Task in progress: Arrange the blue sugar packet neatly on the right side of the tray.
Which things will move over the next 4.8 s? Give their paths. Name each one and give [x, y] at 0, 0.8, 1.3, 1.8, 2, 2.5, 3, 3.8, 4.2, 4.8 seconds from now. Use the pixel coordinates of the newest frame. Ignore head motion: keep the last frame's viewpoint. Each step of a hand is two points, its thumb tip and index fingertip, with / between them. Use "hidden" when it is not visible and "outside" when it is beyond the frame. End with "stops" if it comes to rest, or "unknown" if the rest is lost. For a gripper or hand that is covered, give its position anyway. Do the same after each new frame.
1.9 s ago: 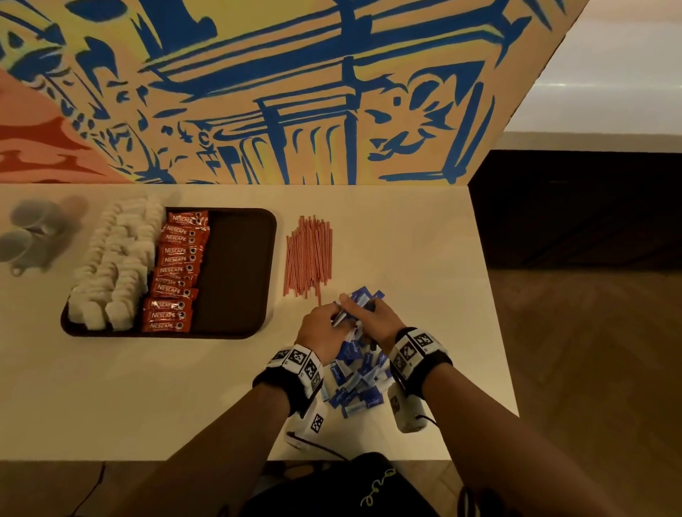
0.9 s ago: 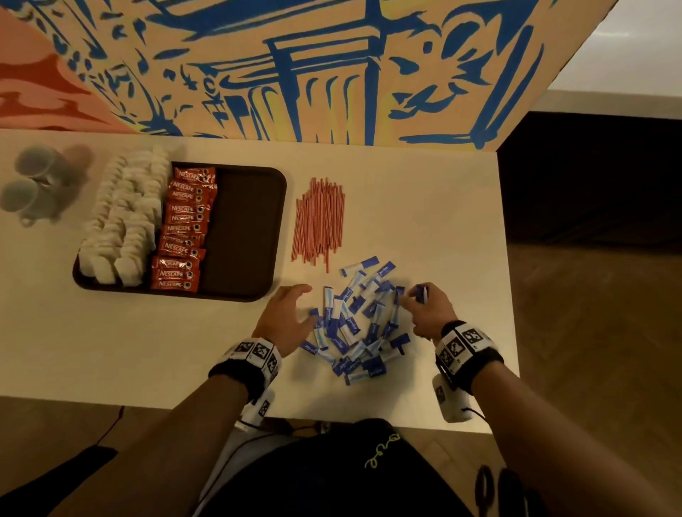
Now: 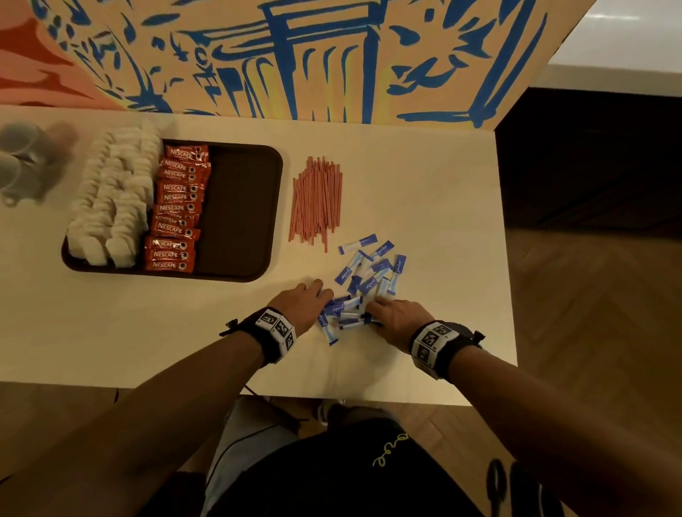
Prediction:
pile of blue sugar packets: [362, 288] [375, 261] stops
large bunch of blue sugar packets: hidden [357, 230] [298, 195] [253, 168] [262, 164] [304, 179] [271, 161] [71, 160] [20, 177] [132, 159]
blue sugar packet: hidden hidden hidden hidden hidden hidden hidden [24, 157] outside [86, 144]
left hand: [309, 307]/[327, 290] [336, 222]/[347, 225] [276, 206]/[297, 208] [242, 190]/[255, 205] [255, 192]/[257, 192] [291, 236]/[294, 217] [251, 203]/[249, 189] [20, 161]/[1, 155] outside [79, 136]/[89, 140]
right hand: [368, 321]/[366, 308] [358, 231]/[367, 251] [293, 182]/[274, 177] [247, 160]/[252, 186] [252, 165]/[244, 174] [258, 169]/[277, 173] [251, 143]/[255, 184] [12, 110]/[59, 148] outside/[6, 173] [112, 152]/[111, 183]

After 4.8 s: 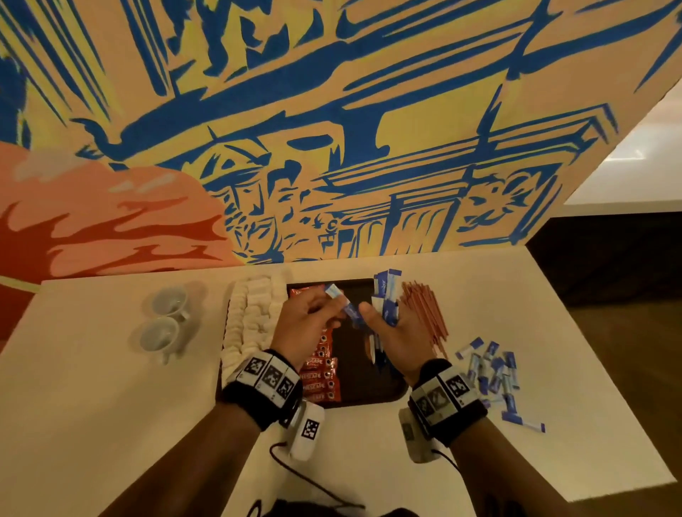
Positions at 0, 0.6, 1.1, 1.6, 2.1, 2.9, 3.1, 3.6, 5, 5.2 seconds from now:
large bunch of blue sugar packets: [385, 309] [398, 284] [390, 286] [406, 298] [397, 301] [402, 286] [401, 286] [387, 288] [394, 301] [393, 294]
blue sugar packet: [344, 303] [382, 267] [374, 264] [354, 268] [355, 267] hidden hidden hidden [371, 236] [371, 236]
blue sugar packet: hidden hidden hidden hidden hidden [372, 278] [372, 278] [364, 294] [362, 286] [363, 283]
left hand: [341, 298]/[343, 300] [369, 293]/[368, 288] [364, 298]/[366, 284] [343, 290]/[345, 284] [345, 291]/[345, 283] [362, 276]/[364, 274] [362, 278]/[362, 275] [367, 287]/[370, 279] [369, 289]/[364, 293] [372, 286]/[370, 289]
right hand: [366, 306]/[366, 329] [383, 286]/[392, 305] [377, 284]/[376, 300] [395, 293]/[394, 305] [385, 300]/[387, 308] [385, 275]/[386, 301] [387, 277]/[386, 299] [375, 289]/[382, 298] [381, 298]/[385, 312] [379, 293]/[382, 304]

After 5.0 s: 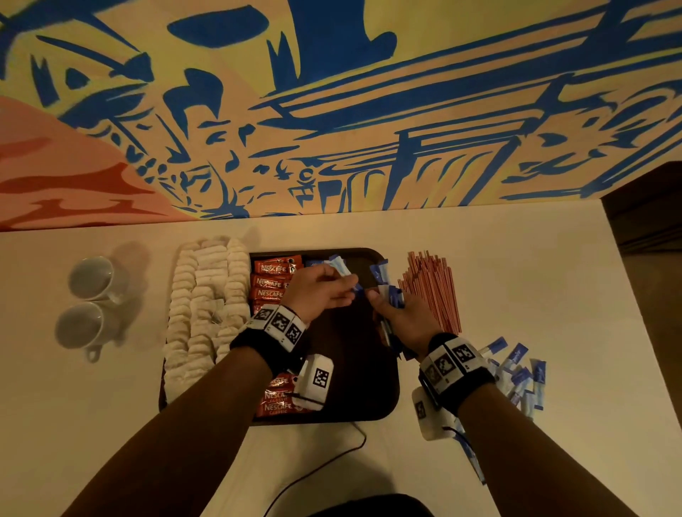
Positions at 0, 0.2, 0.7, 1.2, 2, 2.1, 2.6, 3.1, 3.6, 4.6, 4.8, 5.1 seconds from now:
large bunch of blue sugar packets: [389, 298] [387, 291] [385, 289] [384, 308] [395, 304] [395, 304] [392, 307] [382, 307] [387, 304] [389, 310] [382, 313] [375, 315]
blue sugar packet: [345, 273] [345, 273] [342, 288] [341, 296] [334, 279] [334, 278] [333, 277] hidden hidden [334, 272] stops
blue sugar packet: hidden hidden hidden hidden hidden hidden hidden [366, 283] [343, 283] [335, 283] stops
blue sugar packet: hidden hidden hidden hidden hidden hidden hidden hidden hidden [376, 295] [367, 301] [356, 310]
left hand: [354, 279]/[347, 281] [357, 280]/[355, 282] [345, 295]/[353, 277] [340, 299]/[334, 279] [333, 281]/[330, 275] [332, 277]/[329, 266] [322, 277]/[324, 271] [360, 280]/[362, 277] [334, 266]/[336, 263] [333, 284]/[329, 274] [343, 273]/[341, 277] [340, 306]/[347, 302]
right hand: [370, 293]/[375, 313] [367, 288]/[370, 305] [366, 288]/[379, 304] [361, 310]/[373, 324] [376, 302]/[385, 316] [376, 301]/[386, 317] [369, 306]/[375, 319] [360, 303]/[367, 317] [365, 294]/[368, 316] [371, 305]/[381, 318] [369, 306]/[381, 305] [359, 317]/[368, 306]

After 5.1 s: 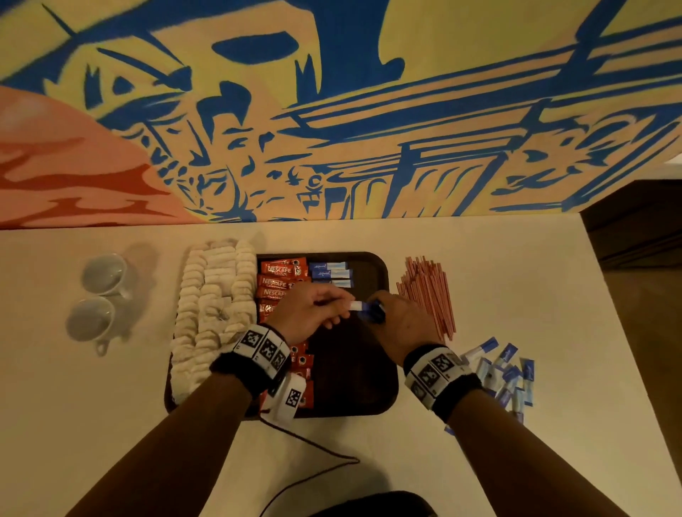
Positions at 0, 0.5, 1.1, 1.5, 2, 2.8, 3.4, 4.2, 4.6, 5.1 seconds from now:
large bunch of blue sugar packets: [377, 311] [375, 322] [390, 314] [391, 314] [396, 315] [407, 318] [405, 316] [386, 340] [384, 412] [401, 387]
blue sugar packet: [359, 306] [337, 332] [349, 303] [351, 297] [336, 301] [340, 292] [346, 287] hidden hidden hidden
small bunch of blue sugar packets: hidden hidden hidden hidden hidden hidden hidden [345, 340] [323, 366] [353, 363]
left hand: [345, 302]/[351, 298] [327, 319]/[332, 312] [334, 302]/[343, 294] [334, 323]/[333, 306] [329, 301]/[330, 297] [333, 291]/[334, 285] [359, 291]/[356, 283] [330, 355]/[341, 345] [274, 373]/[286, 370] [322, 388]/[325, 374]
right hand: [362, 313]/[370, 303] [345, 319]/[349, 328] [354, 305]/[353, 313] [357, 295]/[354, 308] [369, 300]/[370, 314] [383, 302]/[388, 310] [393, 293]/[383, 291] [364, 298]/[353, 322] [348, 359]/[330, 384] [354, 370]/[361, 386]

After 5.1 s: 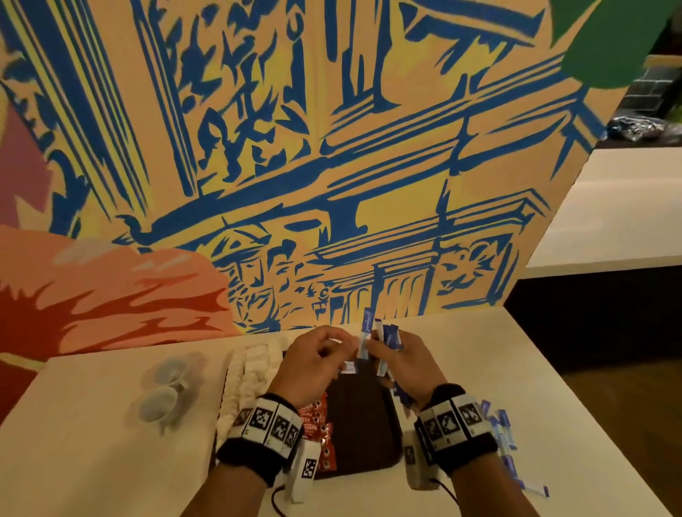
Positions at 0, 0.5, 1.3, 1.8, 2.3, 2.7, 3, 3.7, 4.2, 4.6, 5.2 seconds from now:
large bunch of blue sugar packets: [390, 346] [427, 341] [483, 349] [435, 328] [410, 325] [406, 324] [397, 327] [445, 328] [472, 344] [431, 347] [384, 374]
small bunch of blue sugar packets: [365, 333] [383, 330] [436, 326] [382, 328] [373, 319] [352, 328] [368, 328] [369, 328] [395, 357] [394, 348] [361, 385]
left hand: [353, 340]/[353, 339] [390, 327]/[402, 334] [433, 329]/[440, 328] [395, 311]/[404, 311] [373, 306]/[392, 307] [352, 309]/[370, 326] [391, 323]/[389, 332] [389, 320]/[392, 321] [380, 318]/[406, 328] [379, 334]/[405, 328] [358, 383]/[360, 379]
right hand: [366, 339]/[371, 354] [415, 340]/[414, 340] [460, 315]/[441, 329] [415, 327]/[409, 320] [384, 333]/[383, 317] [380, 339]/[396, 329] [380, 340]/[386, 325] [413, 325]/[410, 324] [437, 329]/[432, 332] [404, 351]/[409, 357] [368, 381]/[367, 387]

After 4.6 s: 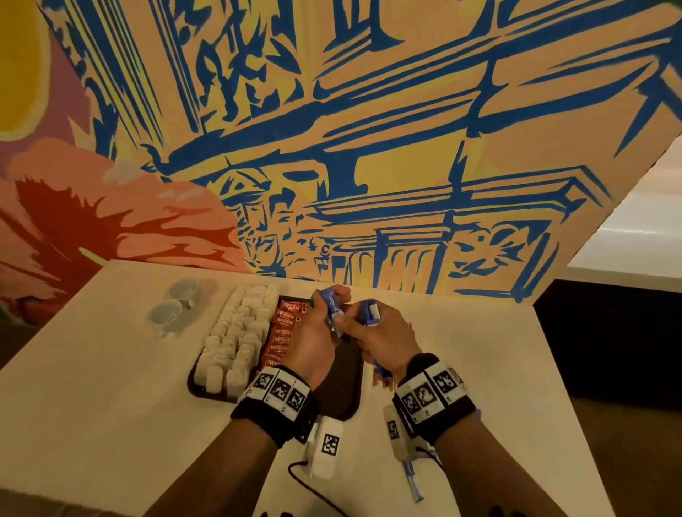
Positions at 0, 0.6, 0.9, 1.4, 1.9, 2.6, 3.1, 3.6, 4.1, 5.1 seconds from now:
large bunch of blue sugar packets: [371, 318] [349, 337] [351, 335] [348, 338] [350, 338] [344, 343] [345, 340] [346, 337] [347, 334] [342, 339]
small bunch of blue sugar packets: [331, 309] [323, 341] [320, 339] [321, 325] [329, 334] [332, 339] [331, 340] stops
left hand: [320, 292]/[348, 293] [320, 338]/[324, 335] [316, 336]/[317, 335] [313, 323]/[312, 318] [325, 330]/[323, 324] [319, 341]/[322, 337] [316, 334]/[319, 335] [321, 329]/[321, 329] [317, 327]/[326, 321] [315, 328]/[317, 324]
right hand: [339, 314]/[346, 322] [330, 339]/[329, 344] [334, 338]/[333, 340] [335, 338]/[341, 339] [341, 342]/[346, 338] [342, 348]/[343, 345] [338, 356]/[344, 347] [336, 352]/[339, 352] [337, 337]/[346, 338] [330, 348]/[341, 340]

